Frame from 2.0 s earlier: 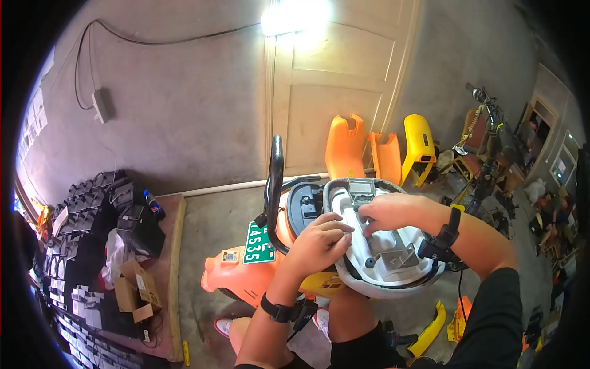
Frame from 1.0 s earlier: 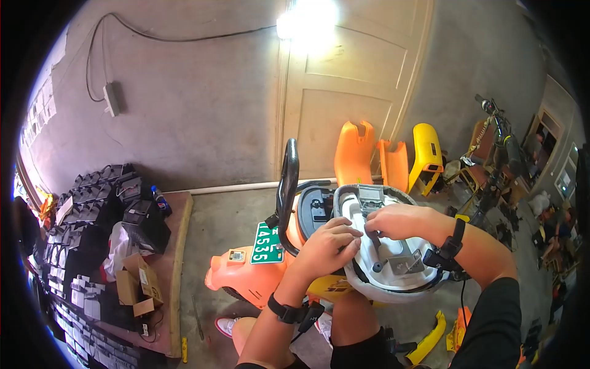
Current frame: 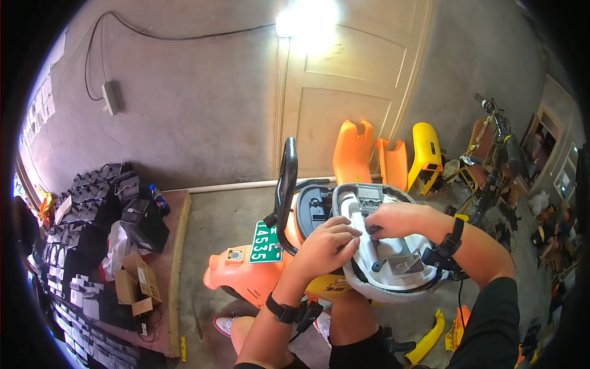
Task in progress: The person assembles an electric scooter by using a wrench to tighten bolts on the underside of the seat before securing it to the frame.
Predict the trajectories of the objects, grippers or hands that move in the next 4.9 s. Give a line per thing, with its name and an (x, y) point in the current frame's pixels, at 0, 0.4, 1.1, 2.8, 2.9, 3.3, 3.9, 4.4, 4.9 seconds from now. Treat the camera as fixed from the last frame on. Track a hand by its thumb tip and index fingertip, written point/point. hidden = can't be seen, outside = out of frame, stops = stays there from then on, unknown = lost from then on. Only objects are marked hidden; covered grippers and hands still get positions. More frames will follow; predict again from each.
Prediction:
grey scooter seat with white underside: (389, 243) (389, 243) (388, 243) (393, 247) (391, 247) (374, 240) (374, 241) (385, 247) (388, 247)
metal combination wrench: hidden hidden hidden hidden hidden hidden (516, 337) (475, 334) (436, 340)
left hand: (356, 244)/(354, 245) (357, 244)/(355, 244) (357, 243)/(356, 242) (350, 239)/(348, 243) (347, 236)/(344, 242) (336, 228)/(330, 236) (331, 222)/(332, 219) (335, 224)/(337, 224) (337, 225)/(339, 224)
right hand: (375, 238)/(376, 231) (377, 240)/(370, 238) (375, 240)/(362, 234) (446, 344)/(446, 346) outside outside unknown

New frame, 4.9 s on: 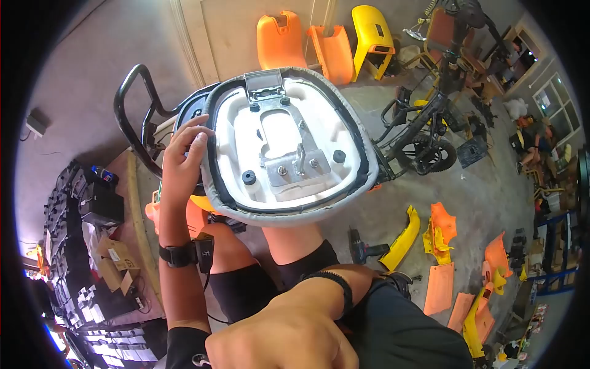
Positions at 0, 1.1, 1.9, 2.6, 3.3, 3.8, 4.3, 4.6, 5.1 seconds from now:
grey scooter seat with white underside: (286, 146) (287, 144) (270, 140) (250, 138) (238, 153) (234, 149) stops
metal combination wrench: (202, 362) outside (402, 199) (372, 190) (350, 184) (380, 126) (331, 132) (324, 134) (308, 112)
left hand: (200, 137)/(209, 134) (200, 137)/(209, 135) (195, 138)/(198, 134) (221, 182)/(216, 192) (188, 155)/(179, 171) (252, 168)/(241, 168) (250, 170)/(243, 176) stops

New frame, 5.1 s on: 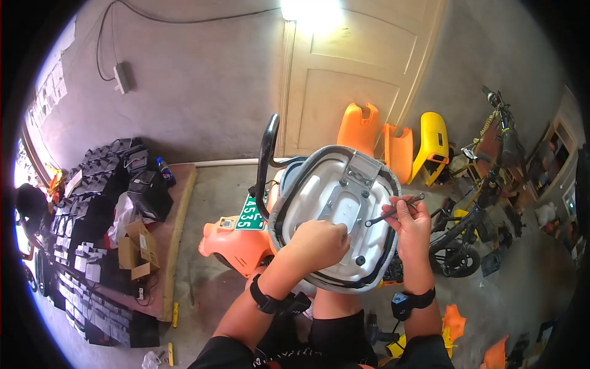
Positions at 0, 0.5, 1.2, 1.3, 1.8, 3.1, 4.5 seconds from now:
metal combination wrench: (395, 210) (383, 206) (378, 207) (376, 207) (379, 206) (374, 202) (356, 248)
left hand: (348, 238)/(337, 241) (348, 238)/(337, 240) (348, 239)/(337, 241) (348, 239)/(338, 241) (348, 240)/(339, 240) (339, 248)/(333, 240) (334, 255)/(337, 244)
right hand: (402, 200)/(401, 199) (386, 201)/(395, 196) (378, 204)/(394, 185) (375, 206)/(389, 187) (371, 212)/(388, 186) (370, 195)/(385, 189) (360, 252)/(354, 241)

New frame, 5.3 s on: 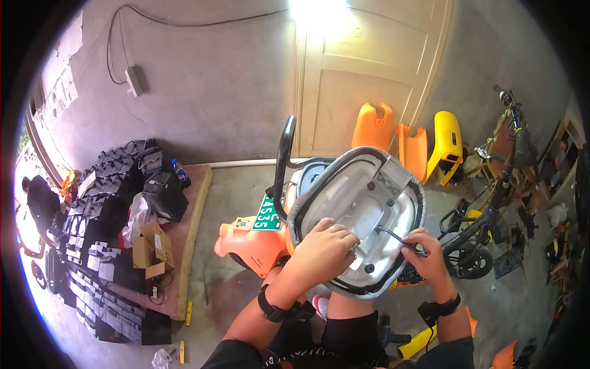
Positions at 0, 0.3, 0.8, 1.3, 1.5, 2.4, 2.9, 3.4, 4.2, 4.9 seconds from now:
metal combination wrench: (401, 241) (403, 236) (395, 209) (364, 238) (391, 238) (379, 234) stops
right hand: (402, 252)/(406, 240) (406, 244)/(413, 232) (398, 197)/(409, 180) (367, 244)/(361, 237) (398, 230)/(400, 223) (385, 234)/(379, 228) (382, 232)/(384, 229) stops

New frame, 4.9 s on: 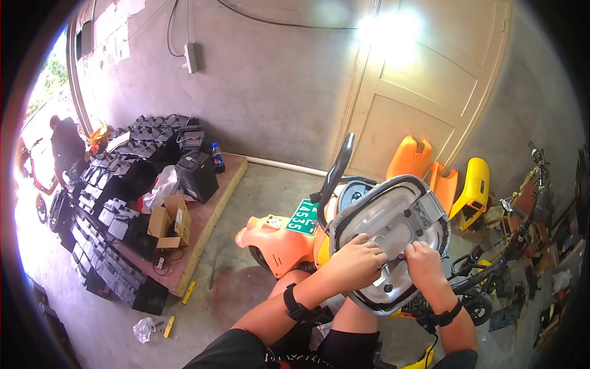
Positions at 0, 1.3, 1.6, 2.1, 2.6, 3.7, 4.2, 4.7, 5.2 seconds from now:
grey scooter seat with white underside: (390, 243) (391, 242) (391, 242) (391, 242) (391, 242) (404, 250) stops
left hand: (376, 272)/(381, 263) (379, 271)/(382, 263) (379, 270)/(383, 264) (379, 270)/(382, 263) (379, 270)/(382, 263) (376, 264)/(379, 259) (372, 259)/(374, 256) (376, 264)/(379, 260) (376, 264)/(379, 260)
right hand: (404, 255)/(409, 255) (405, 256)/(408, 255) (406, 258)/(408, 256) (404, 258)/(409, 256) (405, 259)/(408, 256) (395, 252)/(397, 251) (400, 253)/(399, 249) (397, 251)/(397, 248) (396, 250)/(398, 244)

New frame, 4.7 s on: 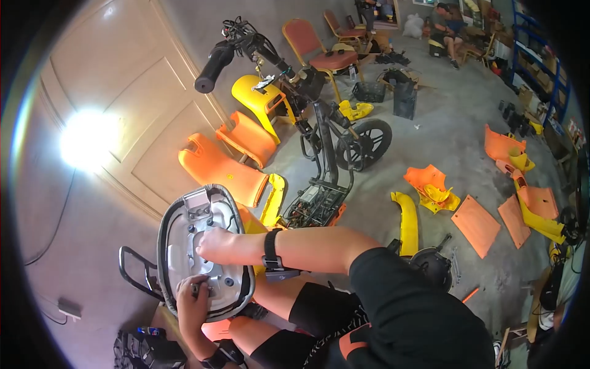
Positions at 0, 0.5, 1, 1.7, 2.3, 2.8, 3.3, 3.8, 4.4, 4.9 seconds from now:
grey scooter seat with white underside: (206, 253) (204, 252) (205, 252) (206, 252) (206, 253) (204, 253) (197, 258) (193, 262) (195, 259) (196, 257)

